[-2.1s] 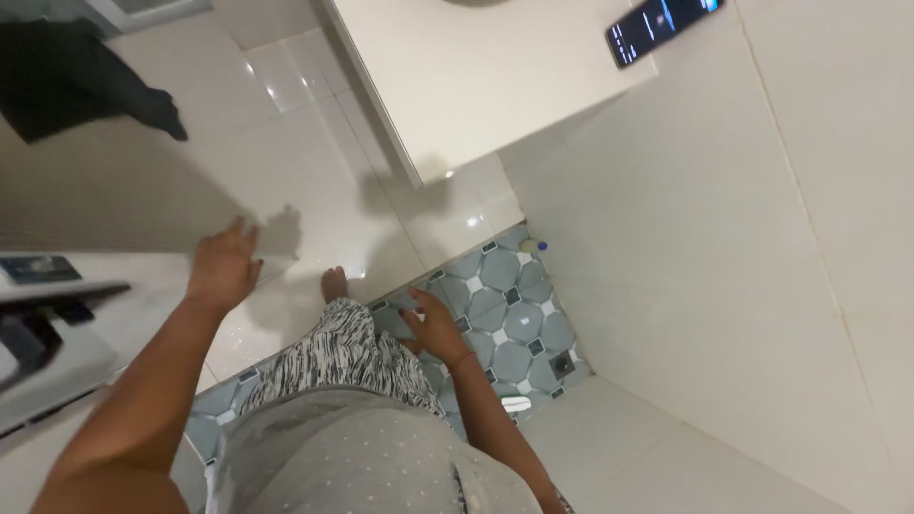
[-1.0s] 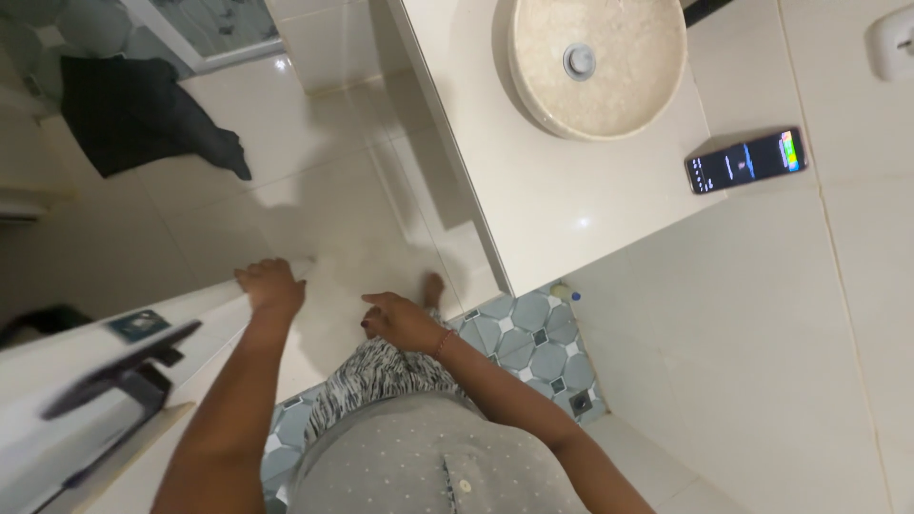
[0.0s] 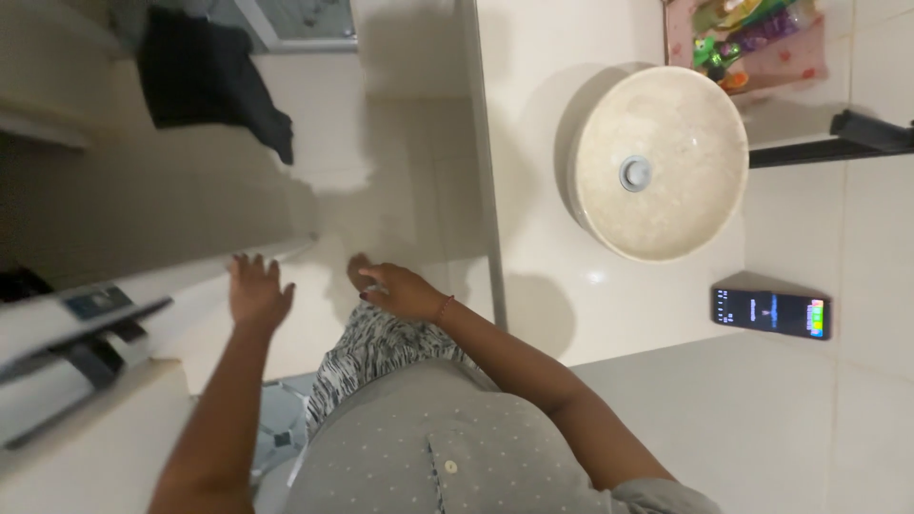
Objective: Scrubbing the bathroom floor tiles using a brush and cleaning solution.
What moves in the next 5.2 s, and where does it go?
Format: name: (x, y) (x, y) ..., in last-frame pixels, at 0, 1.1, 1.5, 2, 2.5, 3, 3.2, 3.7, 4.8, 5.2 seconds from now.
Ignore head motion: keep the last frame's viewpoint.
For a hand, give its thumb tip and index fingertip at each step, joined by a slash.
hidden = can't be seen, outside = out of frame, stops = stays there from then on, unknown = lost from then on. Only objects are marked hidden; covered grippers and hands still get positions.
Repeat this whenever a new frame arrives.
white door with frosted panel and black handle: (107, 328) (120, 335) (160, 327) (175, 335) (179, 336) (127, 299) (57, 233) (12, 245) outside outside
left hand: (294, 286)/(271, 259) (271, 242)/(228, 221) (280, 230)/(229, 227) (292, 262)/(272, 264) (286, 254)/(280, 255) (235, 207)/(230, 207) (200, 165)/(185, 157) (71, 147)/(47, 164) (139, 227)/(155, 256) (167, 221)/(177, 252)
right hand: (364, 297)/(361, 270) (299, 120)/(296, 106) (265, 106)/(252, 94) (270, 98)/(247, 81) (283, 121)/(265, 104) (293, 121)/(278, 111) (292, 121)/(283, 111) (177, 129)/(153, 111) outside outside

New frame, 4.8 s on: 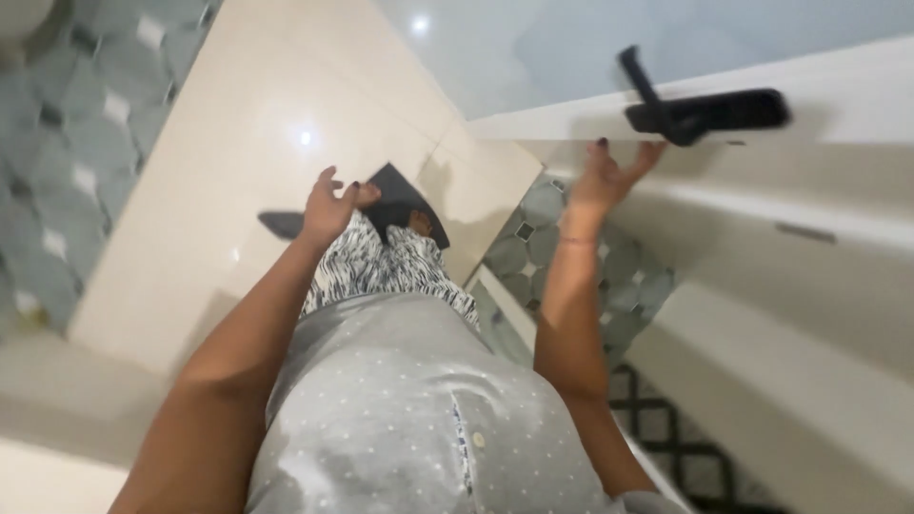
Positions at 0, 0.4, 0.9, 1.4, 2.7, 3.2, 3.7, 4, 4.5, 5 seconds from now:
white door with frosted panel and black handle: (628, 57) (617, 32) outside outside stops
left hand: (356, 182)/(330, 164) (346, 213)/(321, 192) (325, 256)/(295, 248) (228, 264)/(212, 271) (105, 337)/(101, 347) (111, 279)/(117, 284) (143, 290)/(148, 297) (85, 247)/(91, 255) (126, 270)/(128, 277) (127, 274)/(129, 278)
right hand: (605, 143)/(665, 137) (598, 134)/(662, 135) (571, 96)/(648, 76) (342, 104)/(373, 72) outside (100, 84)/(105, 53) (162, 86)/(170, 54) (192, 104)/(208, 75) (161, 112)/(170, 78) (151, 120)/(158, 85)

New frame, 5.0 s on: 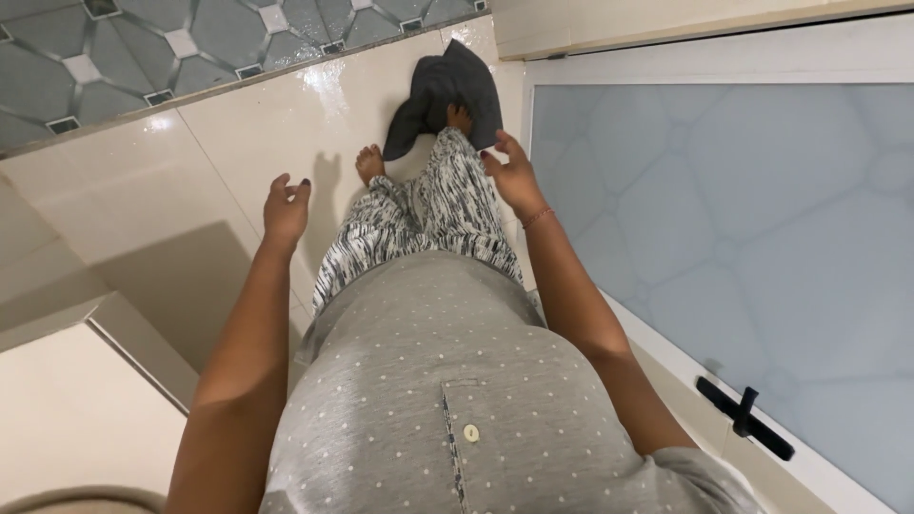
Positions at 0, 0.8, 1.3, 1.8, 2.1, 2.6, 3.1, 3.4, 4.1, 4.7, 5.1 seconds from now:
left hand: (307, 184)/(286, 175) (306, 190)/(286, 183) (315, 183)/(295, 178) (334, 153)/(311, 146) (318, 148)/(295, 144) (401, 173)/(377, 167) (438, 212)/(417, 210) (417, 239)/(396, 238) (314, 332)/(295, 331) (306, 305)/(290, 298) (312, 308)/(296, 303)
right hand: (485, 153)/(500, 130) (480, 154)/(494, 128) (487, 171)/(500, 147) (514, 187)/(527, 171) (511, 162)/(522, 142) (541, 135)/(541, 111) (533, 121)/(529, 96) (524, 120)/(520, 99) (402, 180)/(399, 162) (455, 226)/(464, 206) (458, 213)/(463, 193)

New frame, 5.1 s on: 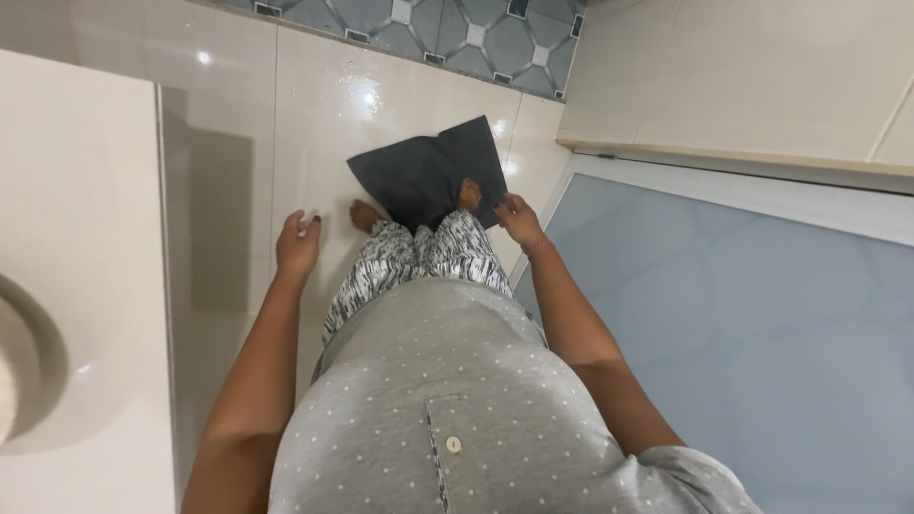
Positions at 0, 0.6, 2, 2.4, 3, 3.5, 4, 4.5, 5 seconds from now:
left hand: (317, 220)/(300, 211) (402, 198)/(386, 191) (290, 116)/(267, 93) (280, 112)/(261, 89) (299, 95)/(282, 73) (363, 94)/(350, 74) (444, 108)/(426, 97) (420, 145)/(396, 134) (298, 106)/(266, 88)
right hand: (496, 207)/(504, 197) (547, 184)/(552, 173) (436, 91)/(445, 78) (459, 122)/(473, 117) (476, 122)/(488, 114) (510, 167)/(517, 164) (596, 133)/(595, 126) (560, 104)/(559, 99) (450, 83)/(449, 72)

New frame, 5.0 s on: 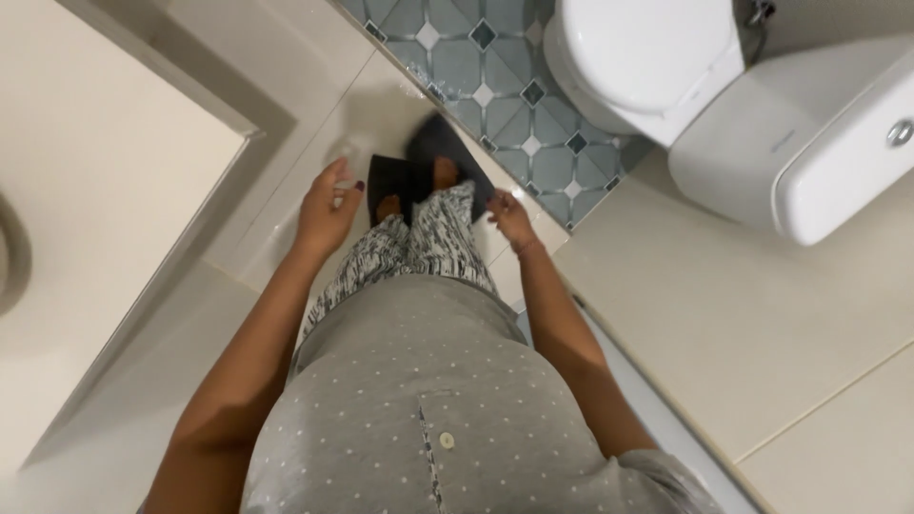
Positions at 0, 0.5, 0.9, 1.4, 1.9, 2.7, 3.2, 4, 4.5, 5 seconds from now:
left hand: (359, 189)/(342, 158) (286, 135)/(253, 63) (224, 101)/(183, 30) (318, 118)/(302, 57) (464, 215)/(469, 171) (477, 266)/(488, 236) (557, 287)/(558, 256) (545, 256)/(538, 223) (437, 189)/(435, 156) (440, 197)/(444, 166)
right hand: (490, 203)/(494, 190) (484, 101)/(494, 93) (441, 170)/(457, 165) (490, 198)/(503, 193) (536, 292)/(542, 292) (486, 266)/(495, 251) (554, 277)/(553, 260) (561, 244)/(557, 228) (442, 175)/(445, 157) (451, 181)/(458, 168)

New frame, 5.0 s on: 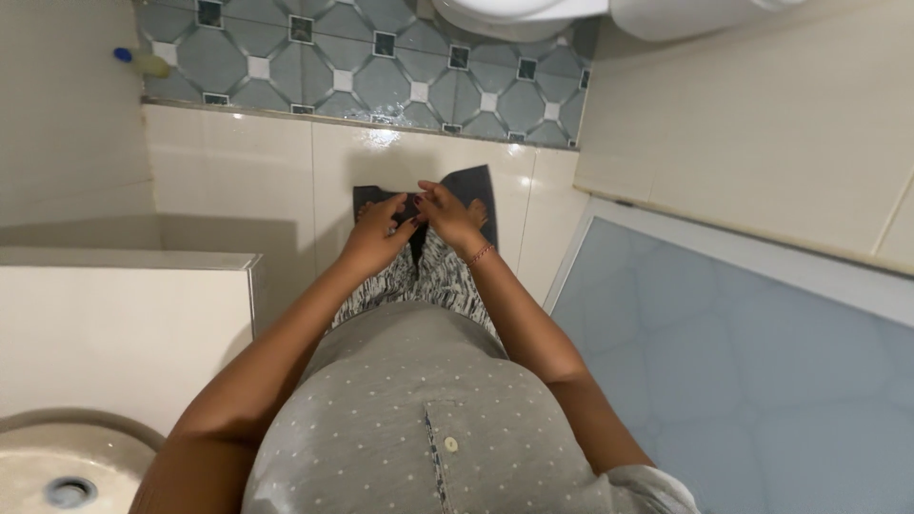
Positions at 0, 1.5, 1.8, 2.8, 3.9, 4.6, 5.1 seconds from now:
left hand: (415, 222)/(402, 194) (499, 184)/(481, 159) (409, 134)/(391, 106) (276, 155)/(279, 148) (344, 155)/(339, 167) (312, 134)/(308, 149) (357, 25)/(352, 40)
right hand: (419, 200)/(419, 185) (502, 157)/(492, 145) (413, 116)/(408, 102) (278, 112)/(271, 96) (402, 113)/(409, 119) (318, 137)/(320, 147) outside

